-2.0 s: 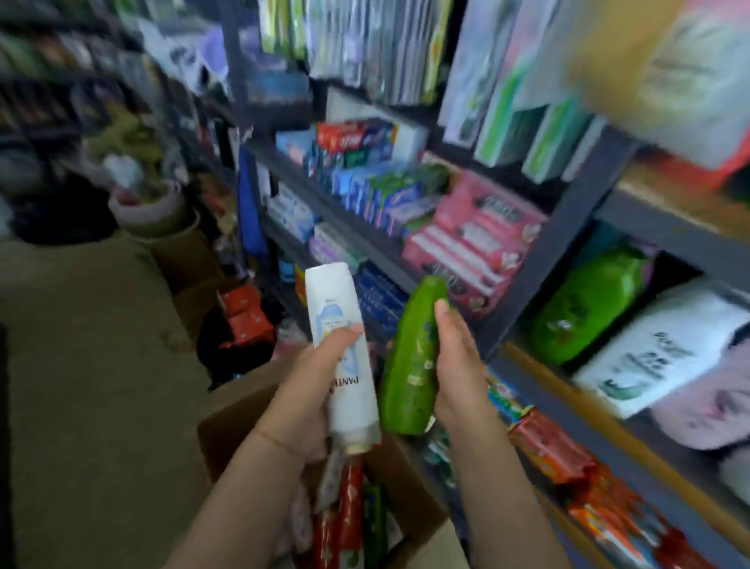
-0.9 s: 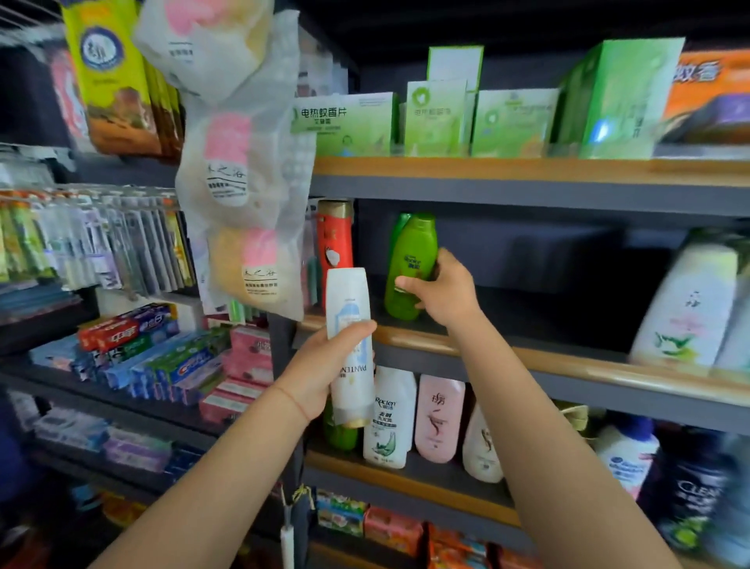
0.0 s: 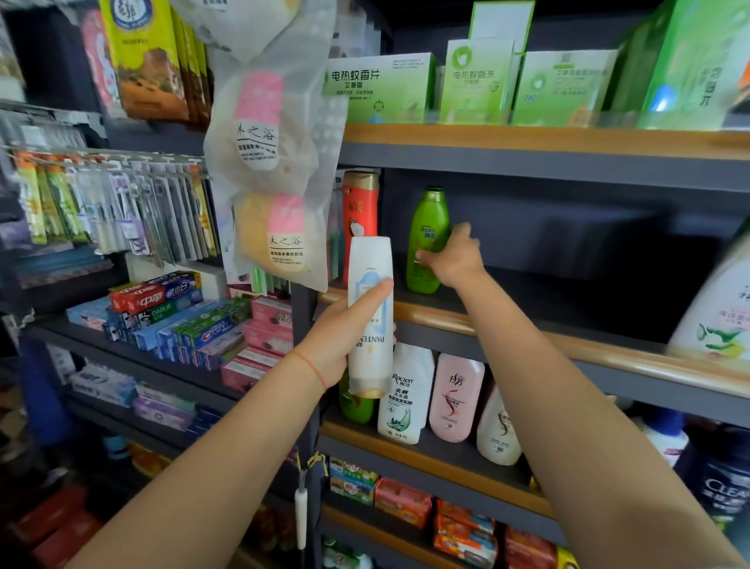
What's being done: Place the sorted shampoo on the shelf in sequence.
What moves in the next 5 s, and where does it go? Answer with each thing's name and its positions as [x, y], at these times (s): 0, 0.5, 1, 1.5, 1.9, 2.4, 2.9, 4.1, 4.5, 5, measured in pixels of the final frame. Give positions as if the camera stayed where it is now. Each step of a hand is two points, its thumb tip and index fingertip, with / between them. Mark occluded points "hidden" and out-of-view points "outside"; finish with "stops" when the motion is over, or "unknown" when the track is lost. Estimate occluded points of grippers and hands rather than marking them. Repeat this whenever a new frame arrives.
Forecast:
white Pantene bottle with blue label: [370, 317] [387, 290] [476, 347] [509, 251] [489, 247] [480, 239] stops
left hand: [391, 281]/[392, 304] [377, 256]/[405, 265] [469, 349]/[470, 335] [475, 295]/[474, 274] [444, 299]/[449, 305] [443, 297]/[449, 302] [307, 426]/[316, 427] outside outside outside
right hand: [418, 251]/[454, 232] [388, 348]/[396, 336] [479, 275]/[490, 286] [483, 263]/[496, 247] [472, 253]/[489, 240] [463, 236]/[489, 232] [337, 388]/[347, 404] outside outside outside

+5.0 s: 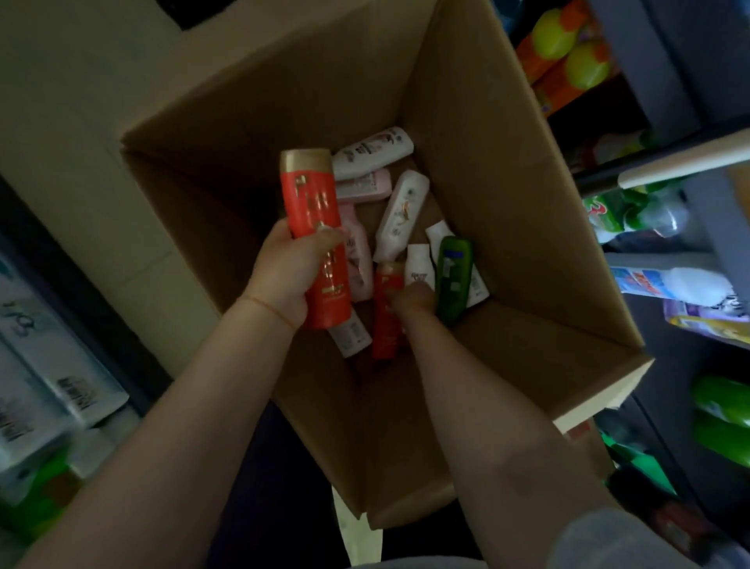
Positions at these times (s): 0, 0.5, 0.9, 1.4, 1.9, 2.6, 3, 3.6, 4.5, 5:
red shampoo bottle with gold cap: [316, 238] [320, 243] [342, 280] hidden hidden hidden hidden hidden hidden hidden
red shampoo bottle with gold cap: [387, 311] [390, 279] [353, 218] [346, 231] hidden hidden hidden hidden hidden hidden
left hand: [354, 229]/[334, 216] [357, 230]/[339, 213] [385, 206]/[356, 183] [385, 214]/[362, 187] unknown
right hand: [387, 286]/[400, 295] [366, 244]/[378, 243] [379, 174]/[365, 184] [375, 203]/[367, 217] unknown

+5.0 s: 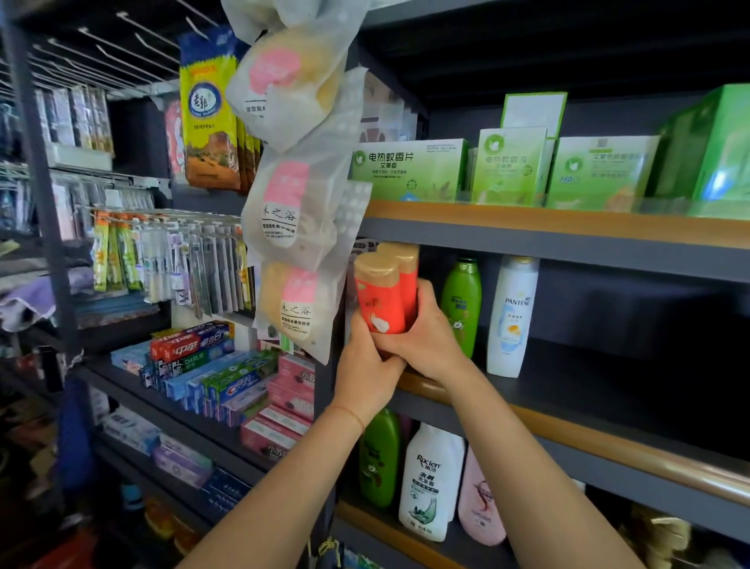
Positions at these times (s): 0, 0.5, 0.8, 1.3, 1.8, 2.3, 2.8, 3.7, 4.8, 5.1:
red shampoo bottle with gold cap: [404, 285] [412, 274] [410, 279] [412, 281] [412, 286] [404, 301] stops
white Pantene bottle with yellow label: hidden hidden hidden hidden hidden hidden hidden outside outside [237, 511]
left hand: [402, 351]/[376, 302] [404, 338]/[376, 300] [400, 339]/[372, 300] [405, 338]/[370, 301] [407, 341]/[373, 298] [375, 387]/[360, 339] outside outside outside [238, 456]/[258, 466]
right hand: [365, 333]/[398, 287] [366, 327]/[397, 289] [369, 329]/[403, 301] [373, 332]/[404, 319] [373, 330]/[408, 314] [392, 338]/[404, 348] outside outside outside [226, 515]/[229, 499]

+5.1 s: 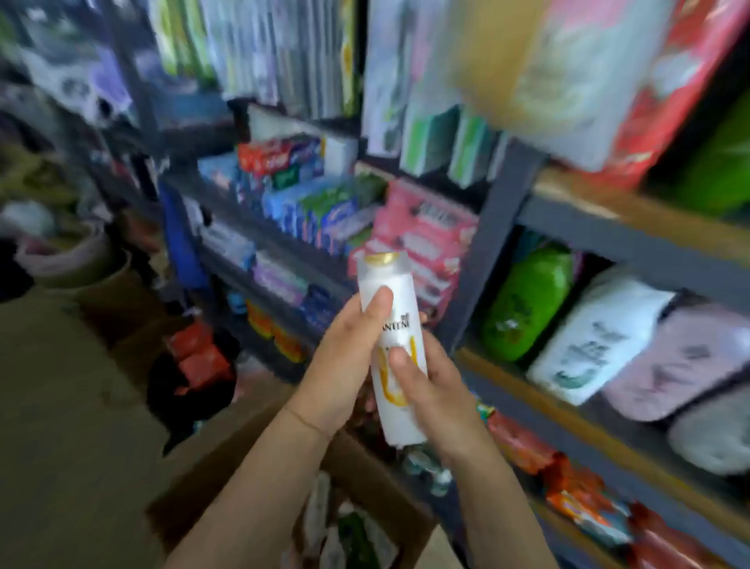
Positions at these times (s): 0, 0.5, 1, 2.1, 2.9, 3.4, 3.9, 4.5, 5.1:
white Pantene bottle with yellow label: [393, 348] outside outside hidden hidden hidden hidden hidden hidden
white Roclen bottle with aloe picture: outside outside outside outside outside [251, 489] [252, 505] [253, 511] [270, 440]
white Roclen bottle with green fruit picture: outside outside outside outside outside outside outside outside [305, 424]
left hand: [396, 289]/[411, 303] outside outside [223, 525]/[170, 508] [207, 543]/[157, 527] [254, 466]/[270, 470] [254, 474]/[266, 491] [257, 486]/[267, 499] [275, 391]/[299, 402]
right hand: [383, 352]/[377, 332] outside outside [294, 533]/[288, 539] outside [274, 476]/[261, 480] [323, 497]/[313, 502] outside [302, 420]/[299, 418]

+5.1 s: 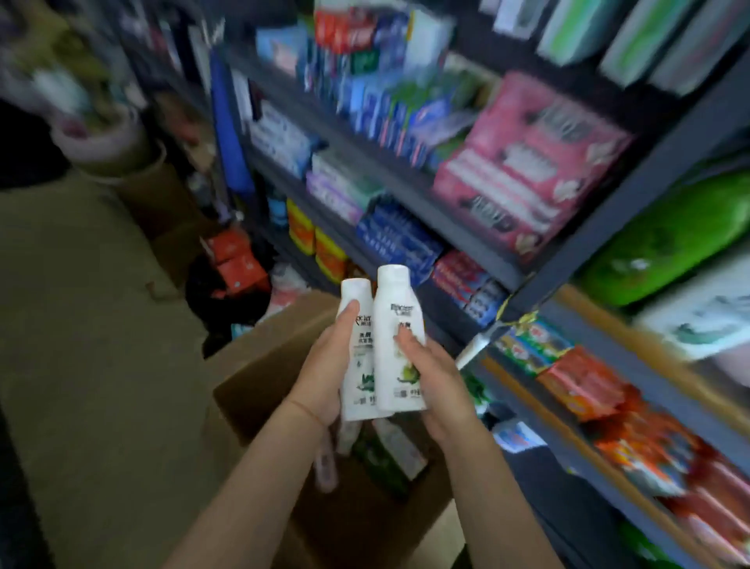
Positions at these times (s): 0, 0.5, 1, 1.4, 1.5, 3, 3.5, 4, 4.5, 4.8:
white Roclen bottle with aloe picture: [359, 350] outside hidden hidden hidden hidden hidden hidden hidden hidden
white Roclen bottle with green fruit picture: [398, 339] outside hidden hidden hidden outside outside stops
left hand: [371, 301]/[380, 318] outside unknown
right hand: [394, 335]/[383, 332] outside unknown

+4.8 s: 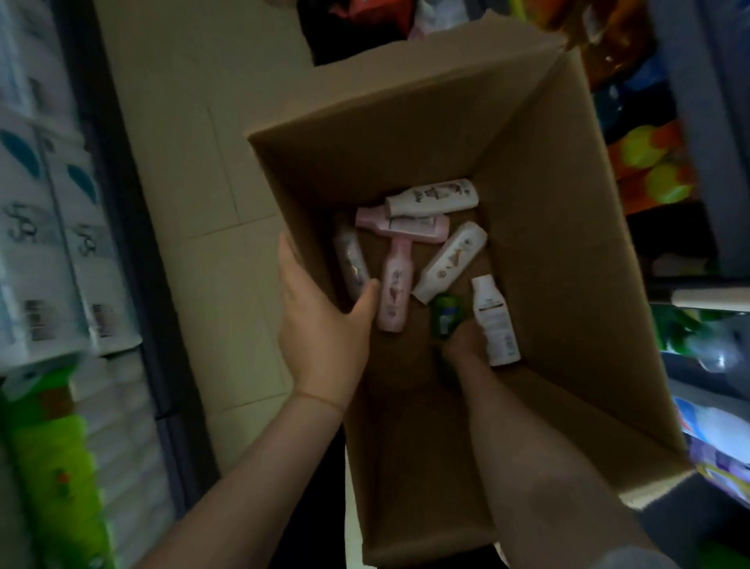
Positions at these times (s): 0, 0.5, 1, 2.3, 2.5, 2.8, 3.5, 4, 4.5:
green shampoo bottle: [445, 332] [435, 291] [421, 247] hidden hidden hidden hidden hidden hidden
left hand: [374, 281]/[287, 228] [397, 315]/[423, 232] [445, 259]/[429, 262] unknown
right hand: [431, 341]/[462, 323] [424, 264]/[415, 280] [475, 290]/[491, 289] unknown

